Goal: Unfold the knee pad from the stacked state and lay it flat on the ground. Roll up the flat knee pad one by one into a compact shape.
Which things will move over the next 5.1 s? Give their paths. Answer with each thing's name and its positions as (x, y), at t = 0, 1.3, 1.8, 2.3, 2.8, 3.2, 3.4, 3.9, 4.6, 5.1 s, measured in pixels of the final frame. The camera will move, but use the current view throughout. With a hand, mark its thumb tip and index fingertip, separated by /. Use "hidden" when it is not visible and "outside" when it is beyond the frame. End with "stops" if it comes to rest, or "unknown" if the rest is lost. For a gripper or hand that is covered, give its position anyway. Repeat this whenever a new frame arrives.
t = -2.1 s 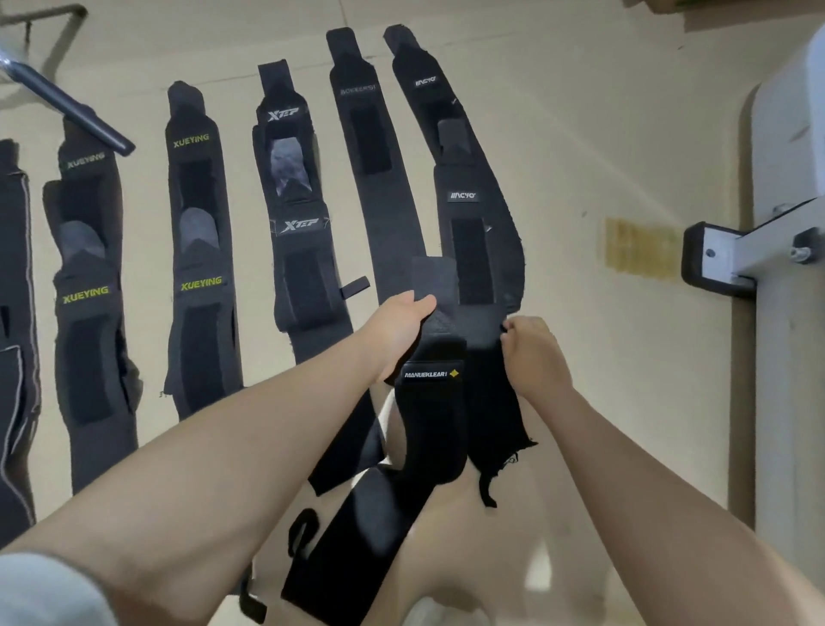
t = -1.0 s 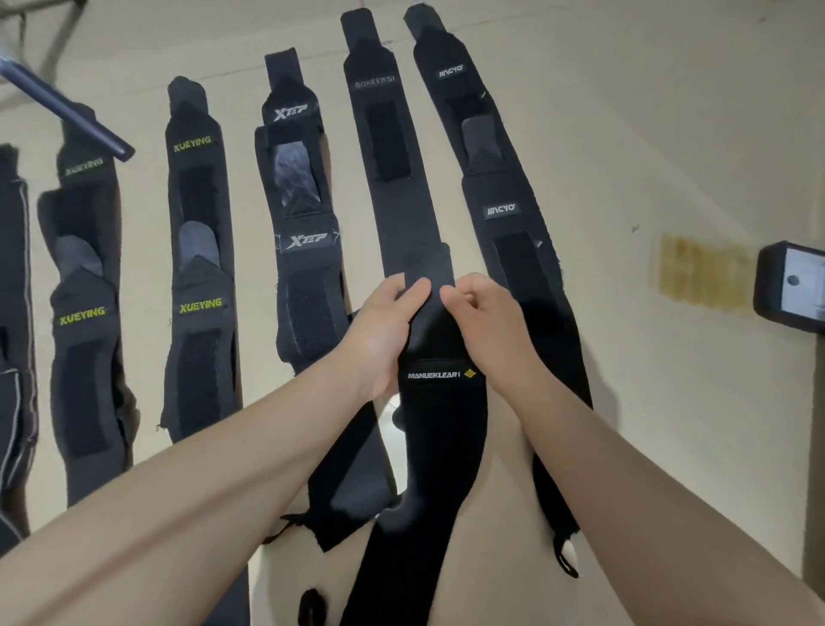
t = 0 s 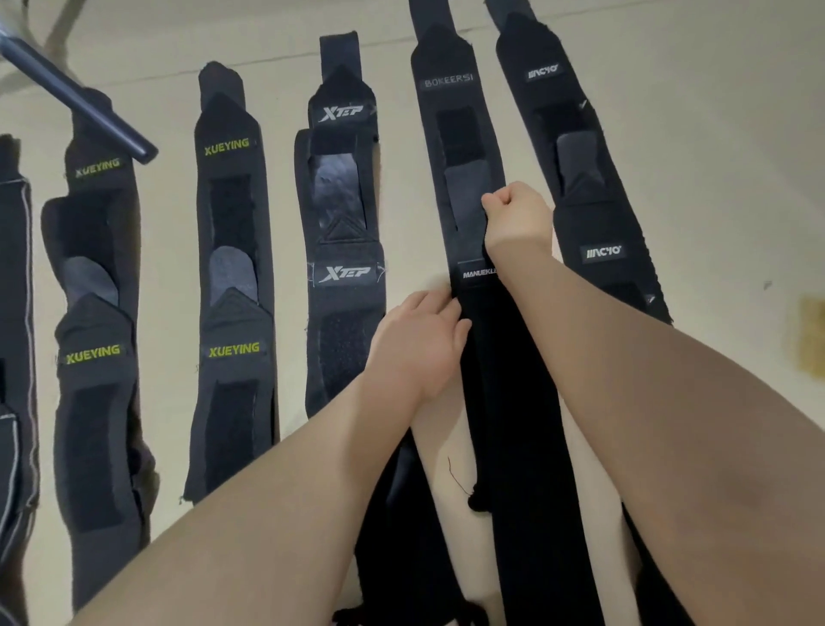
black MANUEKLEAR knee wrap: (513, 407) (511, 419) (536, 483) (535, 453) (543, 451) stops
black knee wrap pair with gray edging: (13, 419) (13, 419) (13, 419) (13, 419) (13, 419) (82, 470) (124, 443) (185, 413) (139, 406) (115, 420)
left hand: (469, 313)/(464, 297) (490, 520)/(483, 491) outside outside outside outside outside outside/(21, 442) outside outside
right hand: (498, 191)/(495, 210) (564, 536)/(559, 548) outside/(603, 620) outside/(613, 624) outside/(265, 561) outside outside outside/(45, 455) outside outside

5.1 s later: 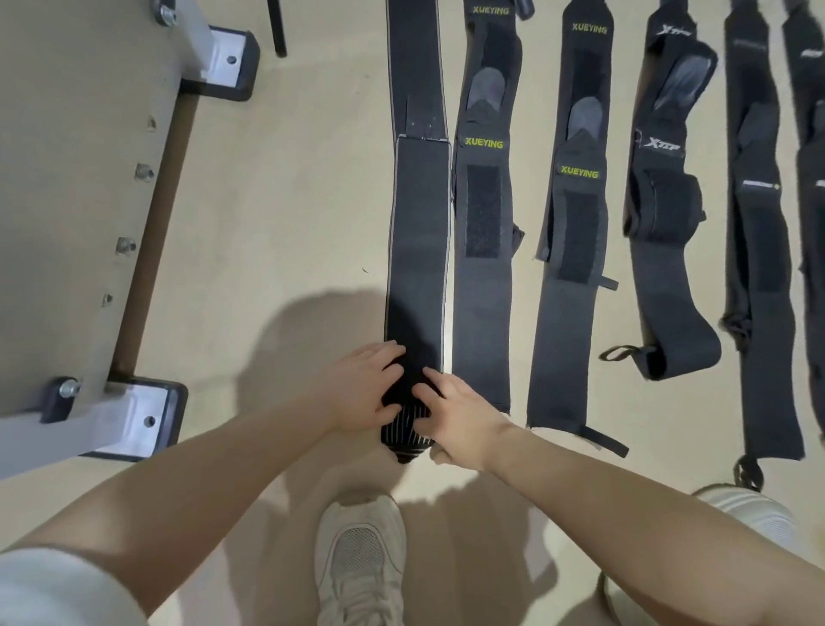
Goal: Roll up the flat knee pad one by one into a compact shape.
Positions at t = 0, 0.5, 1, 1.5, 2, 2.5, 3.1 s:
left hand: (392, 416)/(380, 392) (404, 439)/(397, 369) (423, 409)/(403, 377) (402, 383)/(400, 360) (393, 419)/(384, 398) (399, 368)/(399, 363) (399, 326)/(400, 320)
right hand: (457, 479)/(448, 448) (423, 424)/(428, 417) (428, 397)/(426, 401) (443, 380)/(432, 375) (433, 377)/(423, 377) (433, 368)/(431, 359) (434, 351)/(433, 343)

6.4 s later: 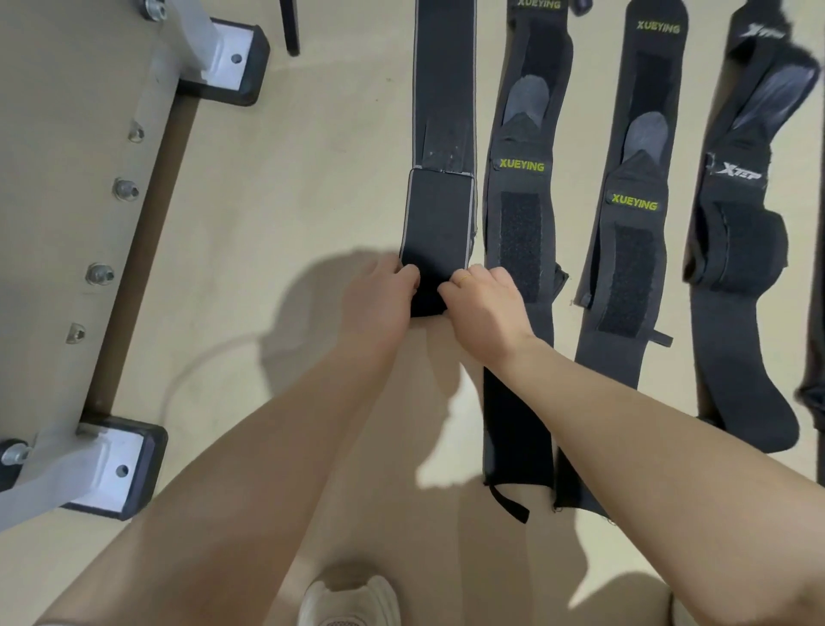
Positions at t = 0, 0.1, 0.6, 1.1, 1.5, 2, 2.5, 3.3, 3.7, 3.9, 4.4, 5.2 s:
black knee wrap pair with gray edging: (438, 213) (440, 209) (440, 198) (436, 192) (446, 202) (444, 310) (443, 324) (446, 316) (445, 321) (447, 319) (446, 325) (450, 316)
left hand: (400, 279)/(407, 283) (421, 278)/(418, 272) (418, 253)/(417, 246) (431, 238)/(422, 231) (429, 262)/(436, 241) (430, 389)/(430, 376) (431, 395)/(434, 375) (437, 368)/(433, 370) (433, 367)/(430, 371) (440, 373)/(432, 350) (424, 369)/(429, 363) (428, 369)/(430, 347)
right hand: (465, 312)/(456, 308) (456, 290)/(452, 280) (472, 267)/(456, 271) (463, 251)/(461, 254) (453, 254)/(456, 243) (447, 403)/(452, 381) (471, 473)/(467, 432) (453, 386)/(465, 385) (478, 401)/(458, 384) (464, 377)/(450, 359) (442, 408)/(463, 390) (440, 376)/(451, 355)

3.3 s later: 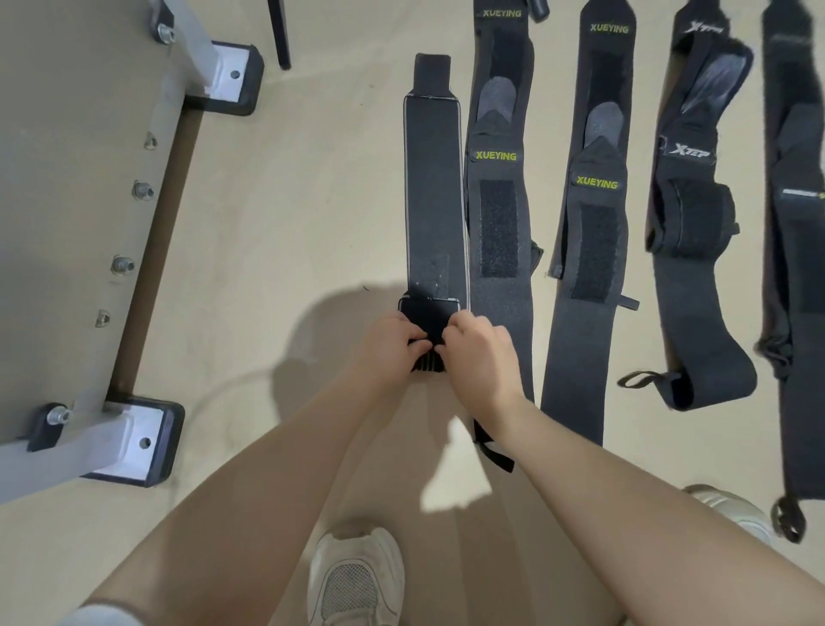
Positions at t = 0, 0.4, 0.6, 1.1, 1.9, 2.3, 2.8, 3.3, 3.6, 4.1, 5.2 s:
black knee wrap pair with gray edging: (432, 290) (431, 294) (433, 294) (433, 299) (436, 290) (438, 278) (433, 263) (427, 274) (437, 262) (596, 63) outside
left hand: (426, 337)/(423, 341) (422, 337)/(420, 340) (429, 340)/(422, 323) (415, 339)/(420, 336) (418, 338)/(419, 320) (432, 339)/(428, 296) (416, 293)/(415, 263) (398, 293)/(402, 280) (421, 287)/(424, 282) outside outside
right hand: (442, 354)/(452, 351) (464, 364)/(447, 352) (451, 344)/(438, 330) (433, 375)/(452, 358) (429, 343)/(439, 325) (443, 300)/(437, 287) (451, 297)/(442, 258) (419, 300)/(420, 263) (439, 281)/(448, 240) outside unknown

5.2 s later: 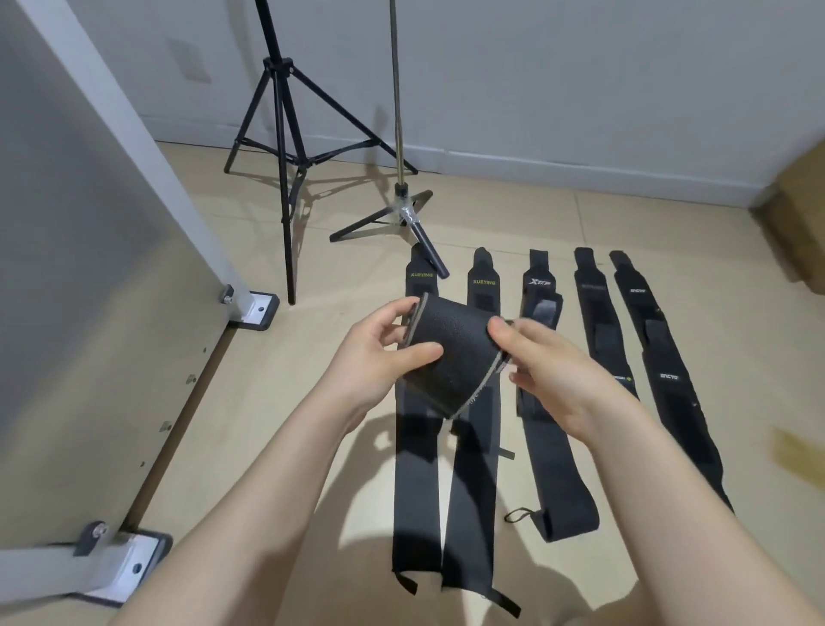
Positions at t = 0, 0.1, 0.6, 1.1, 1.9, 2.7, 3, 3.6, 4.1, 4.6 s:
black knee wrap pair with gray edging: (451, 351) (451, 339) (448, 351) (438, 339) (447, 344) (463, 345) (465, 342) (461, 348) (460, 327) (451, 318)
left hand: (435, 351)/(427, 304) (431, 345)/(426, 306) (434, 355)/(423, 309) (427, 346)/(418, 313) (434, 351)/(410, 317) (445, 348)/(420, 281) (443, 348)/(441, 297) (447, 354)/(439, 305) (436, 329)/(430, 313) (416, 308)/(420, 305)
right hand: (481, 322)/(474, 327) (472, 354)/(484, 302) (477, 340)/(466, 324) (442, 343)/(449, 295) (451, 318)/(441, 328) (476, 319)/(462, 329) (480, 312)/(479, 304) (469, 332)/(459, 338) (477, 308)/(465, 321) (468, 323)/(468, 322)

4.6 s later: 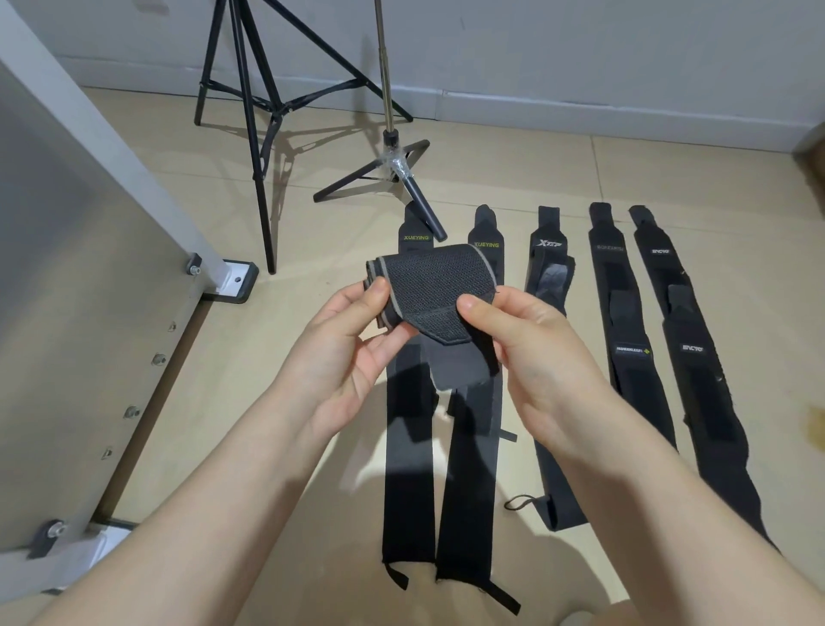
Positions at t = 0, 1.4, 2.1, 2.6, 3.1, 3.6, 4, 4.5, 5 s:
black knee wrap pair with gray edging: (434, 294) (386, 300) (434, 341) (413, 310) (429, 328) (364, 345) (299, 383) (272, 371) (272, 371)
left hand: (387, 282)/(395, 277) (373, 269)/(385, 285) (435, 303)/(453, 325) (412, 294)/(390, 276) (442, 347)/(424, 278) (375, 357)/(366, 344) (317, 388)/(301, 384) (333, 384)/(345, 350) (405, 364)/(418, 377)
right hand: (456, 300)/(455, 299) (435, 355)/(471, 359) (455, 374)/(492, 353) (426, 342)/(434, 332) (415, 364)/(416, 312) (368, 338)/(369, 344) (353, 383)/(360, 386) (429, 384)/(441, 374) (408, 398)/(404, 374)

